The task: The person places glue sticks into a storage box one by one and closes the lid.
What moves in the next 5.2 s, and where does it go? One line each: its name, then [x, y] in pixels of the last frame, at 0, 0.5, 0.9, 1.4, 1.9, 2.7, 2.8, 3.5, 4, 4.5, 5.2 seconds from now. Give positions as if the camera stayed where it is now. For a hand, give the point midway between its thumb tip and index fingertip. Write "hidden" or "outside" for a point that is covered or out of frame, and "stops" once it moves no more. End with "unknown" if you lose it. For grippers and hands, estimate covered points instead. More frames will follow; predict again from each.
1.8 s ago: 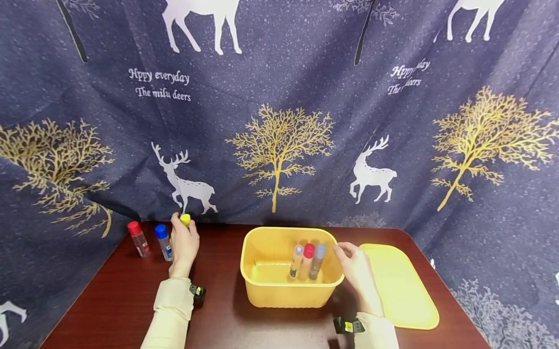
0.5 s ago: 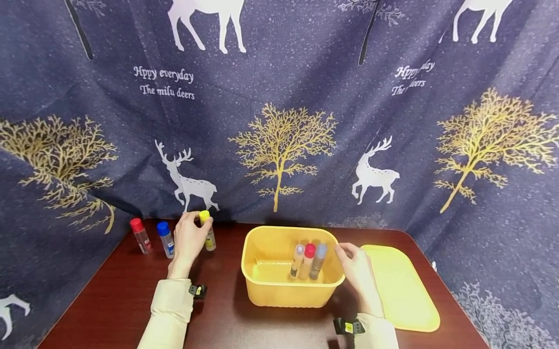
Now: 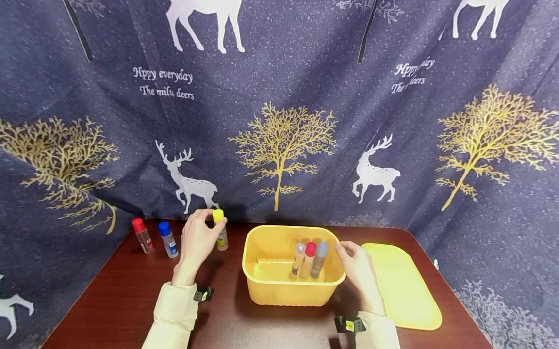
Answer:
yellow-capped glue stick: [220, 230] [230, 231] [236, 234] [248, 239] [266, 245] [281, 253] [281, 254] [287, 257] stops
left hand: [218, 217] [228, 218] [237, 221] [251, 226] [272, 236] [282, 247] [282, 247] [287, 251] [290, 251] [290, 252] [265, 222]

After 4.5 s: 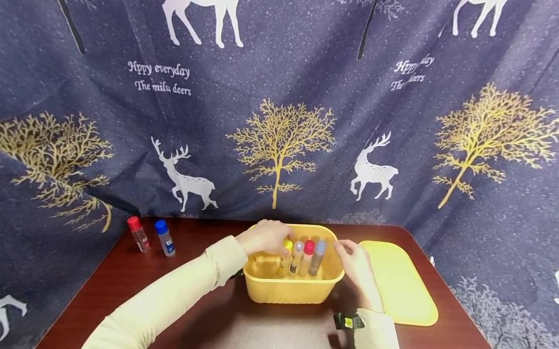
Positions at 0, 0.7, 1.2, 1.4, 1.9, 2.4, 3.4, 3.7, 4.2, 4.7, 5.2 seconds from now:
blue-capped glue stick: [165, 238] [165, 238] [165, 238] [165, 238] [165, 238] [164, 239] [174, 240] [184, 237] [210, 229] [244, 226] [267, 232]
left hand: [289, 250] [264, 221] [205, 223] [188, 222] [163, 216] [163, 219] [171, 225] [183, 223] [210, 214] [249, 213] [272, 224]

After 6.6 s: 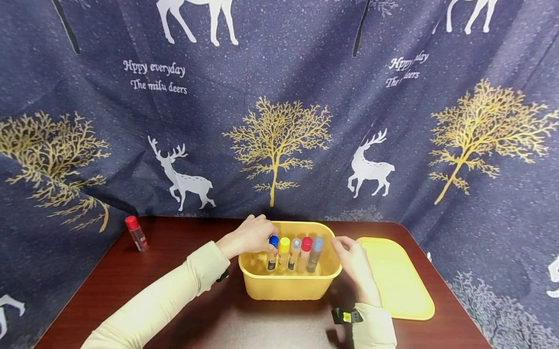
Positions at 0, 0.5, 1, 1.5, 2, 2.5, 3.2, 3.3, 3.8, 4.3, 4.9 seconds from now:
left hand: [274, 250] [275, 250] [277, 248] [279, 236] [249, 221] [197, 210] [153, 214] [149, 214] [138, 215] [133, 219] [132, 219]

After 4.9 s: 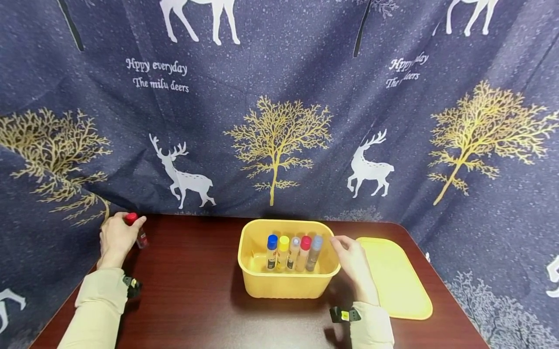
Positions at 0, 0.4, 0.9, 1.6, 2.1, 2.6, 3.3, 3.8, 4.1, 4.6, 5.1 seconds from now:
red-capped glue stick with red label: [137, 231] [137, 231] [140, 232] [172, 218] [205, 217] [239, 220] [258, 238] [259, 248] stops
left hand: [132, 217] [131, 218] [136, 217] [171, 204] [209, 205] [243, 210] [261, 231] [260, 243] [260, 247] [262, 249] [267, 244]

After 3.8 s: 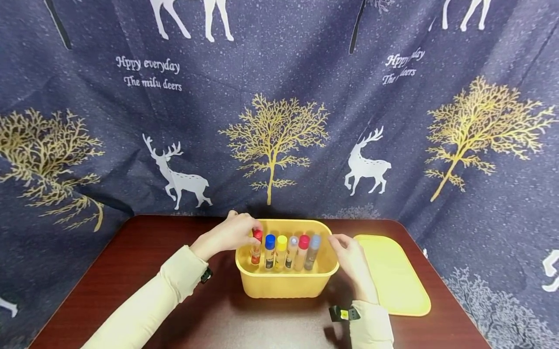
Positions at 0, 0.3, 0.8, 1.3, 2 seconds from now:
left hand: [257, 243] [258, 247] [259, 249] [265, 244] [258, 228]

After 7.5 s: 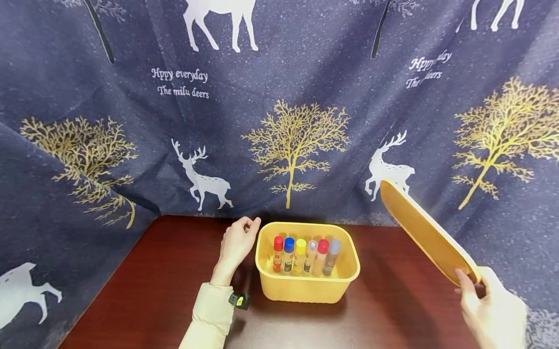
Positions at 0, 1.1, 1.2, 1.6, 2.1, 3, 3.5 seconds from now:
yellow plastic box lid: [430, 236] [341, 225] [340, 223] [331, 216] [317, 228] [307, 247] [306, 247]
left hand: [257, 225] [294, 198] [292, 199] [286, 200] [273, 217] [263, 235] [262, 237]
right hand: [466, 275] [402, 250] [399, 241] [392, 214] [362, 227] [355, 247] [353, 249]

